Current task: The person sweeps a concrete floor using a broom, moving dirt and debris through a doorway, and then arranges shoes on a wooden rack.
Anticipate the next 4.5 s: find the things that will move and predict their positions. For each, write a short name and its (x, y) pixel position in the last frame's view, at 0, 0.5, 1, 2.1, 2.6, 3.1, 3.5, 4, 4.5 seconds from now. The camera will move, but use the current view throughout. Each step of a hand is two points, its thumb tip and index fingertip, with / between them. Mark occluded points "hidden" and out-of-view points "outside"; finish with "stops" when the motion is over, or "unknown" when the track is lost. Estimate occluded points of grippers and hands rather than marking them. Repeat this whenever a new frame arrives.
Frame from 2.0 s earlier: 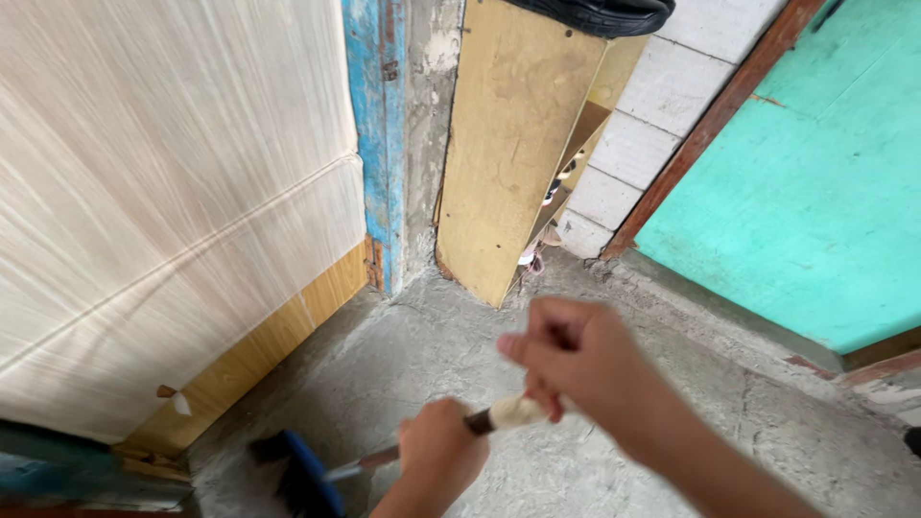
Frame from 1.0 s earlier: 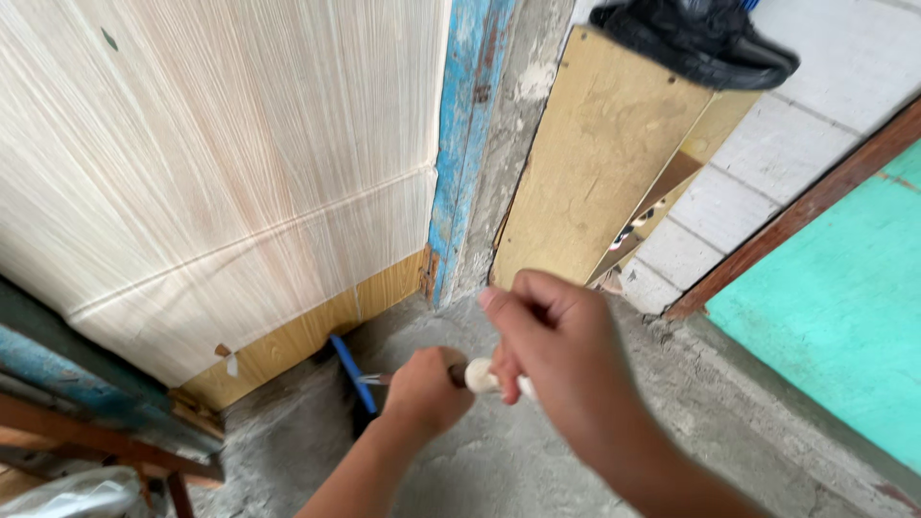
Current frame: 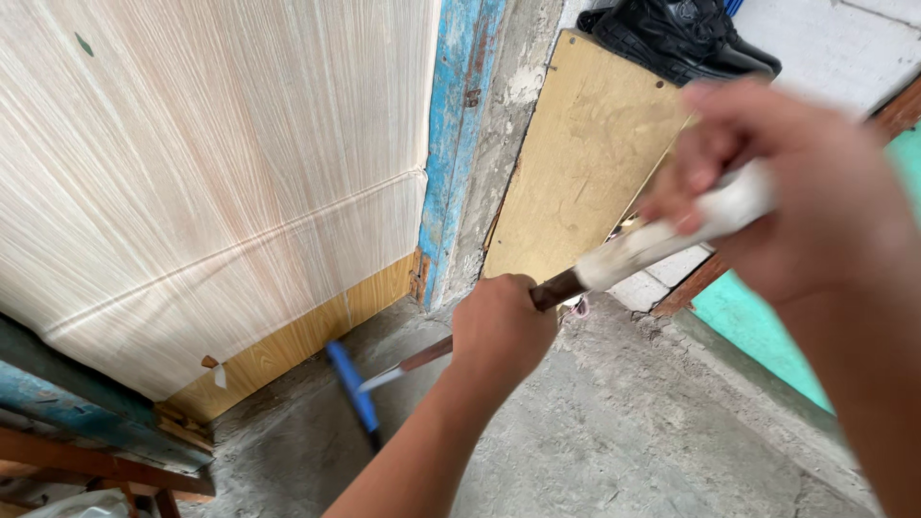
broom with blue head and brown handle: (437, 350) (391, 422) (484, 349) (409, 483) (547, 424) outside outside outside outside
left hand: (533, 314)/(532, 323) (472, 405)/(469, 407) (607, 321)/(570, 325) (502, 429)/(493, 435) (607, 384)/(605, 383) outside outside outside outside
right hand: (685, 118)/(701, 168) (515, 324)/(534, 356) (769, 139)/(782, 204) (616, 282)/(607, 303) (663, 297)/(693, 362) (643, 488)/outside outside outside unknown

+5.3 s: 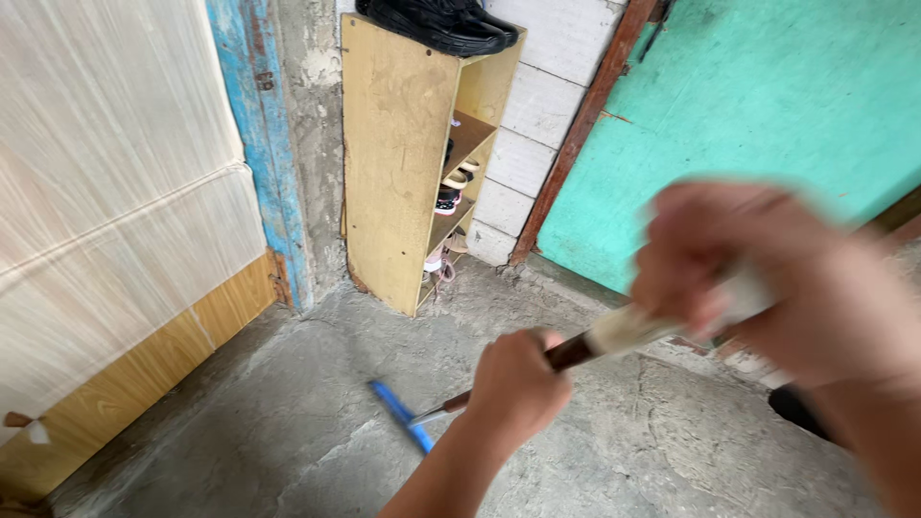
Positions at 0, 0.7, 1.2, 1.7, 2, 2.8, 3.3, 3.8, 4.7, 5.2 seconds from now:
broom with blue head and brown handle: (460, 401) (497, 395) (438, 386) (541, 316) (403, 279) (359, 192) (413, 242) (408, 235) (454, 261) (532, 266)
left hand: (549, 375)/(553, 385) (564, 407)/(564, 408) (507, 375)/(510, 363) (595, 357)/(589, 365) (483, 300)/(491, 306) (447, 244)/(438, 250) (465, 304)/(459, 308) (464, 288)/(471, 288) (504, 312)/(501, 315) (587, 310)/(585, 317)
right hand: (652, 257)/(654, 286) (563, 314)/(596, 363) (628, 301)/(639, 332) (596, 263)/(619, 308) (611, 169)/(601, 189) (466, 82)/(455, 94) (457, 203)/(451, 226) (510, 226)/(515, 240) (583, 255)/(574, 267) (619, 218)/(615, 245)

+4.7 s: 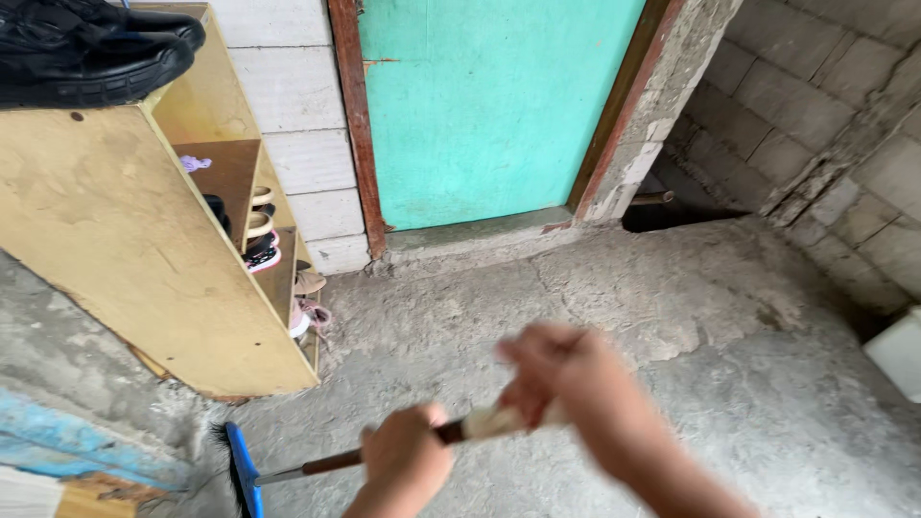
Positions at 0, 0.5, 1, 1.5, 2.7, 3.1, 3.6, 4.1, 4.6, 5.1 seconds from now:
broom with blue head and brown handle: (348, 459) (457, 397) (343, 479) (414, 414) outside outside outside outside (443, 310) (331, 249)
left hand: (446, 433)/(446, 442) (539, 374)/(540, 381) (448, 450)/(443, 459) (539, 350)/(531, 366) (508, 441)/(506, 446) outside (455, 478)/(463, 493) outside (547, 306)/(542, 322) (411, 295)/(408, 304)
right hand: (516, 354)/(514, 374) (541, 297)/(566, 346) (470, 376)/(478, 409) (509, 266)/(517, 298) (506, 286)/(495, 284) outside (432, 400)/(425, 428) (370, 469)/outside (592, 170)/(587, 210) (351, 218)/(365, 243)

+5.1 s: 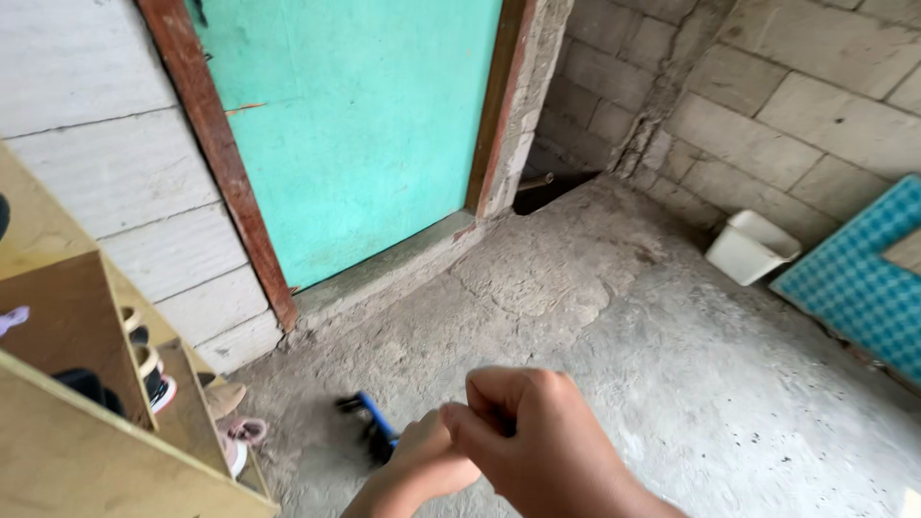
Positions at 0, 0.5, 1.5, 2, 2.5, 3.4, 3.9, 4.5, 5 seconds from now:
broom with blue head and brown handle: (391, 436) (312, 472) (322, 476) (430, 417) (431, 444) (450, 410) (391, 399) (407, 368) (341, 410)
left hand: (489, 440)/(478, 446) (430, 450)/(427, 467) (430, 479)/(420, 492) (543, 401)/(526, 421) (510, 462)/(510, 466) (527, 438)/(521, 439) (483, 398)/(479, 414) (510, 359)/(500, 376) (427, 427)/(429, 433)
right hand: (453, 412)/(498, 446) (473, 349)/(471, 386) (420, 404)/(434, 451) (601, 288)/(596, 327) (493, 422)/(519, 474) (511, 380)/(543, 421) (540, 306)/(539, 336) (540, 282)/(532, 298) (408, 361)/(426, 403)

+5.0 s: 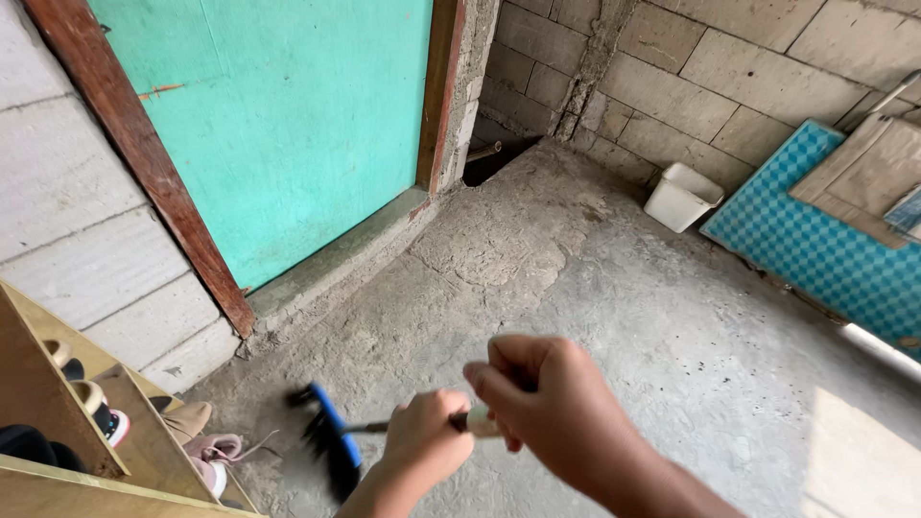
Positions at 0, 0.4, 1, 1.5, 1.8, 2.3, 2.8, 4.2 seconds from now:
broom with blue head and brown handle: (380, 427) (426, 382) (434, 385) (379, 453) (438, 399) (382, 440) (517, 320) (493, 307)
left hand: (462, 423)/(464, 429) (519, 356)/(517, 372) (528, 368)/(521, 390) (468, 427)/(469, 438) (525, 391)/(521, 416) (474, 409)/(476, 420) (597, 319)/(586, 332) (493, 325)/(481, 329)
right hand: (464, 366)/(496, 409) (590, 224)/(594, 272) (488, 326)/(519, 367) (511, 347)/(514, 381) (496, 355)/(530, 399) (532, 319)/(538, 358) (582, 280)/(607, 304) (547, 226)/(548, 246)

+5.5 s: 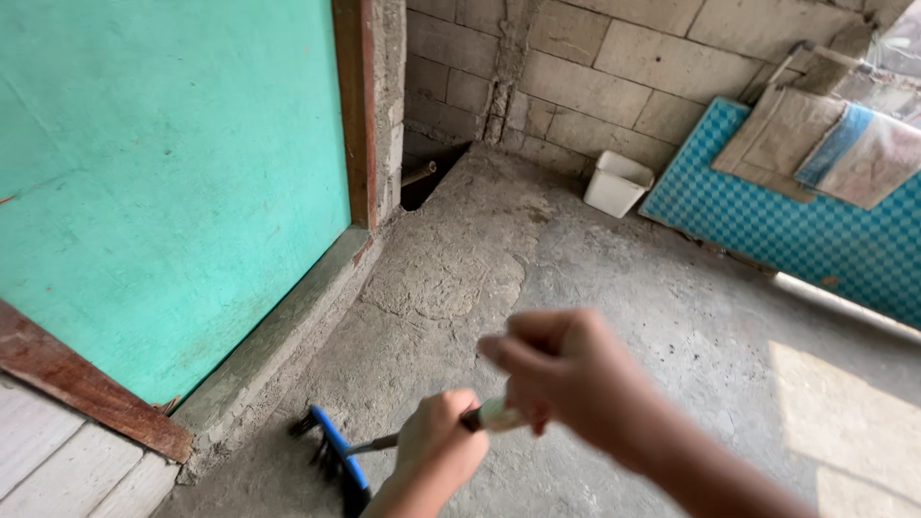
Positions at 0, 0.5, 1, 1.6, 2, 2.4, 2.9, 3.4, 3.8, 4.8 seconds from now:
broom with blue head and brown handle: (389, 442) (259, 514) (306, 466) (201, 508) (260, 478) (339, 416) (355, 460) (342, 250) (110, 235) (144, 438)
left hand: (475, 411)/(474, 423) (368, 469)/(372, 484) (346, 439)/(345, 464) (343, 439)/(334, 468) (381, 412)/(382, 437) (442, 394)/(428, 415) (383, 441)/(381, 458) (350, 241)/(351, 239) (115, 210)/(137, 237) (168, 434)/(168, 445)
right hand: (494, 337)/(505, 377) (343, 406)/(353, 444) (324, 365)/(344, 384) (293, 364)/(301, 402) (428, 256)/(433, 291) (386, 331)/(408, 373) (364, 348)/(377, 391) (308, 57)/(297, 113) (252, 276)/(247, 255) (278, 451)/(262, 434)

